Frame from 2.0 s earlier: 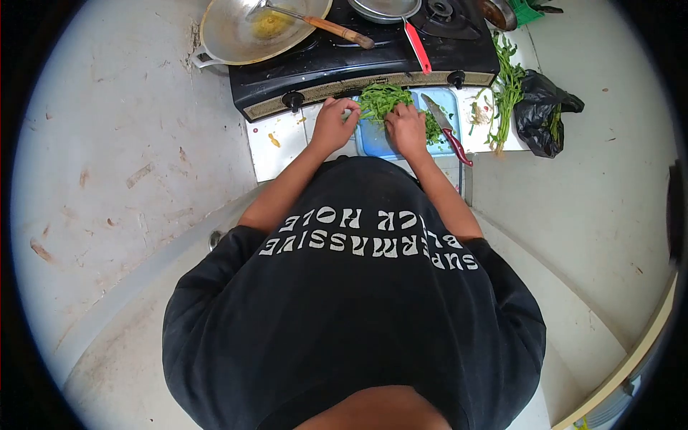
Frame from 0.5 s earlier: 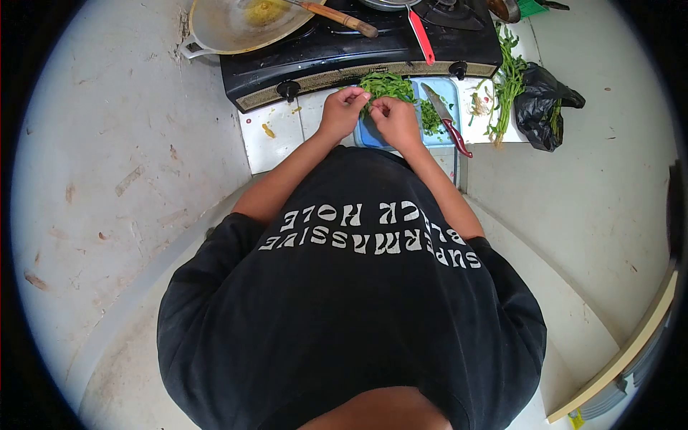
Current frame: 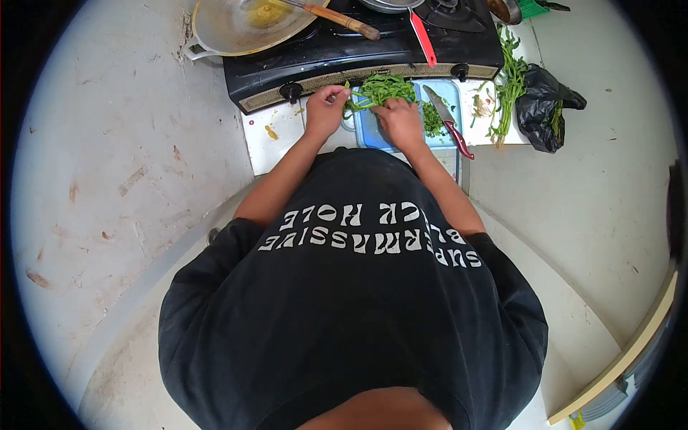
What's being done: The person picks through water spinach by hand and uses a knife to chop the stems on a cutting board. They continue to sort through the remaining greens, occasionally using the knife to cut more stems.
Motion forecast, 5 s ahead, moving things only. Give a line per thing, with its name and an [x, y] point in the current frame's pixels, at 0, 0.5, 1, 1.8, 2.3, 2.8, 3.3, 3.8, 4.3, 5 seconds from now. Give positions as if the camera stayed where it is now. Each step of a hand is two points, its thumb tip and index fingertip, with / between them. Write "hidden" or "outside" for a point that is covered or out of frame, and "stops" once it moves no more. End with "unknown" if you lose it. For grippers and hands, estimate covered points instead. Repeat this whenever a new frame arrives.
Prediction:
bunch of water spinach stems: [360, 101] [358, 99] [365, 97] [374, 102] [397, 101] [407, 112] [419, 122] [421, 127] [411, 117] [426, 110]
left hand: [349, 92]/[346, 91] [342, 93]/[340, 91] [354, 95]/[353, 93] [363, 97]/[364, 98] [392, 93]/[391, 92] [412, 108]/[411, 107] [412, 127]/[412, 129] [417, 143]/[418, 132] [408, 129]/[401, 130] [428, 118]/[424, 109]
right hand: [383, 117]/[376, 111] [384, 116]/[379, 112] [381, 95]/[381, 91] [383, 101]/[389, 98] [416, 117]/[414, 109] [415, 135]/[412, 108] [435, 138]/[435, 139] [432, 139]/[431, 139] [423, 135]/[419, 114] [442, 120]/[430, 110]

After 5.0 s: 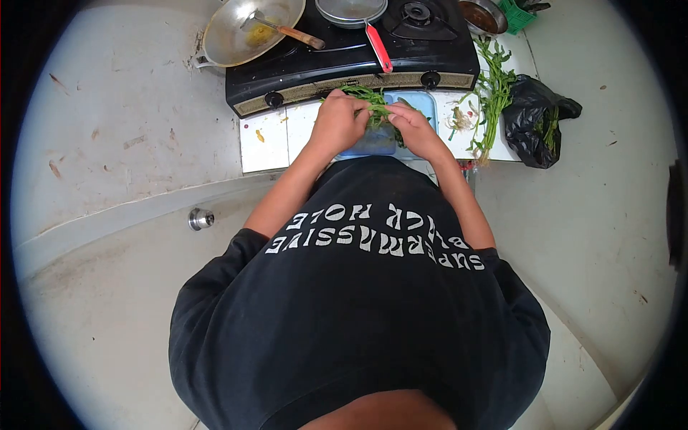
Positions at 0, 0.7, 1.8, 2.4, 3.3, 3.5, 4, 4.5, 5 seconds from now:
red-handled kitchen knife: [406, 104] [406, 104] [406, 104] [406, 104] [406, 104] [406, 104] [423, 133] [424, 132] [396, 165]
bunch of water spinach stems: [377, 111] [386, 104] [370, 100] [372, 103] [389, 135] [391, 134] [377, 128] [380, 131] [375, 137]
left hand: [369, 114]/[367, 107] [375, 111]/[374, 107] [363, 105]/[362, 101] [368, 111]/[366, 103] [385, 140]/[385, 142] [387, 139]/[388, 141] [375, 136]/[366, 135] [375, 141]/[374, 136] [368, 143]/[369, 138]
right hand: [387, 118]/[377, 109] [391, 109]/[387, 103] [378, 104]/[376, 99] [378, 103]/[382, 90] [394, 139]/[400, 116] [396, 139]/[405, 114] [436, 148]/[443, 139] [431, 151]/[435, 139] [404, 187]/[406, 176]

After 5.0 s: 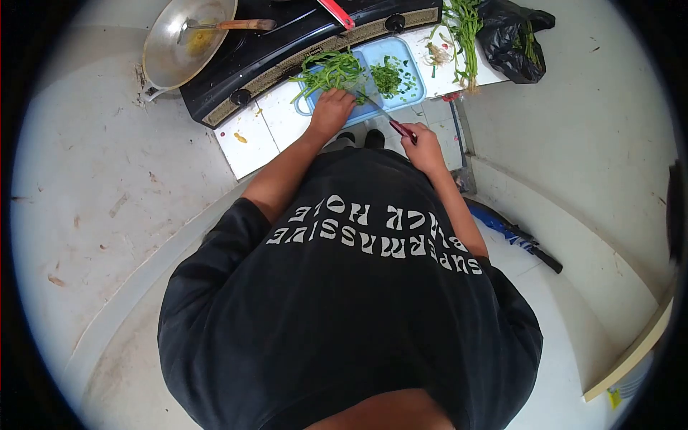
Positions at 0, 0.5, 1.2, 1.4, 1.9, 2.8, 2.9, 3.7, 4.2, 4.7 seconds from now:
red-handled kitchen knife: [389, 118] [385, 127] [391, 113] [382, 109] [376, 114] [376, 112] [380, 114] [379, 113] [390, 115] [390, 121]
bunch of water spinach stems: [358, 97] [355, 99] [356, 91] [360, 89] [357, 90] [361, 87] [362, 87] [362, 84] [364, 83] [369, 94]
left hand: [353, 106]/[352, 100] [353, 107]/[362, 89] [356, 99]/[354, 94] [360, 96]/[356, 93] [362, 95]/[358, 91] [361, 92]/[359, 89] [362, 93]/[358, 92] [367, 101]/[367, 95] [364, 90]/[360, 88] [367, 101]/[364, 100]
right hand: [405, 138]/[403, 126] [400, 145]/[396, 138] [401, 137]/[402, 130] [388, 123]/[392, 128] [379, 129]/[386, 134] [380, 128]/[383, 133] [383, 129]/[384, 132] [381, 127]/[384, 131] [392, 131]/[393, 132] [393, 137]/[396, 138]

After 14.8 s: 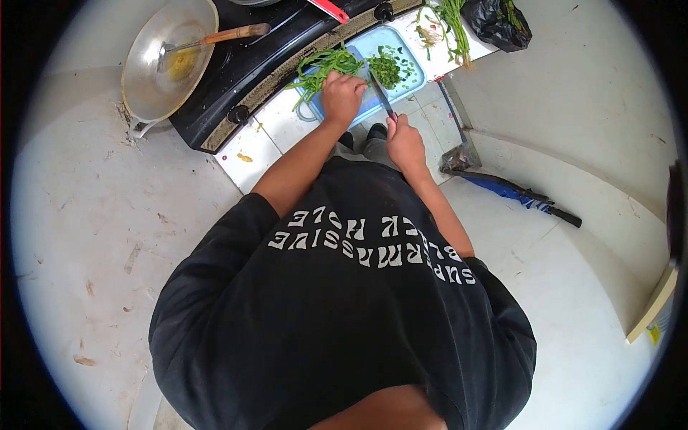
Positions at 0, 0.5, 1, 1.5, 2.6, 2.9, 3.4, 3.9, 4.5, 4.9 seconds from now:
red-handled kitchen knife: [386, 104] [379, 103] [384, 101] [377, 109] [375, 111] [376, 113] [375, 111] [375, 116] stops
bunch of water spinach stems: [362, 81] [358, 78] [358, 80] [356, 81] [354, 82] [355, 83] [353, 84] [354, 87] [350, 89] [349, 93]
left hand: [365, 88]/[363, 85] [364, 89]/[362, 86] [361, 92]/[361, 89] [360, 90]/[360, 88] [358, 91]/[356, 89] [357, 91]/[356, 89] [356, 93]/[356, 90] [356, 93]/[352, 90] stops
right hand: [389, 121]/[398, 126] [382, 118]/[393, 122] [386, 115]/[396, 120] [381, 124]/[391, 129] [378, 125]/[389, 130] [379, 129]/[390, 133] [378, 126]/[389, 131] [379, 133]/[389, 137] stops

